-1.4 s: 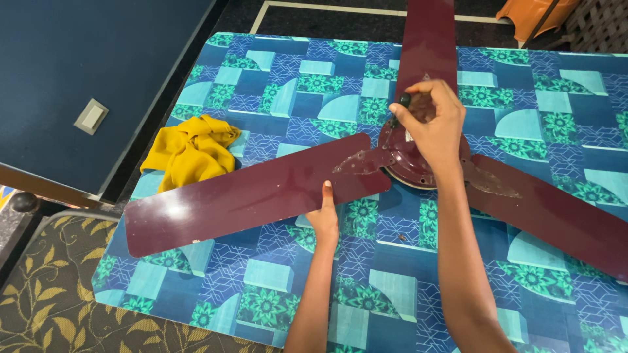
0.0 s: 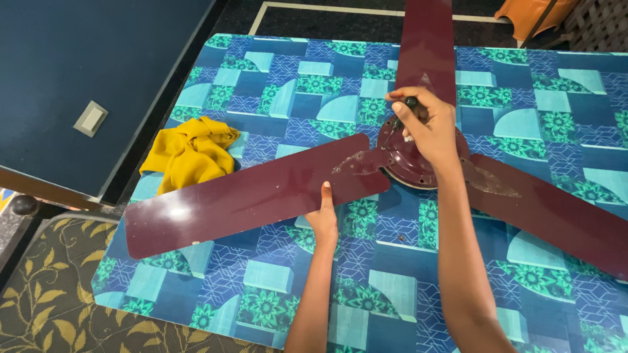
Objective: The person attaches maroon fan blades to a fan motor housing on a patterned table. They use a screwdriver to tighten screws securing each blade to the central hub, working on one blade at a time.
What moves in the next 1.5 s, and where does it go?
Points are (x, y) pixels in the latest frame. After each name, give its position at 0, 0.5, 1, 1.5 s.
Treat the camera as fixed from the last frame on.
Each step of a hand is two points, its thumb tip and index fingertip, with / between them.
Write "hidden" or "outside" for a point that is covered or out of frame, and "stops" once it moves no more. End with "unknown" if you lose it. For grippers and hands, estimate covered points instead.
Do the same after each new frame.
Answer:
right hand: (396, 105)/(393, 95) (391, 114)/(387, 102) (409, 107)/(410, 88) (409, 107)/(407, 89)

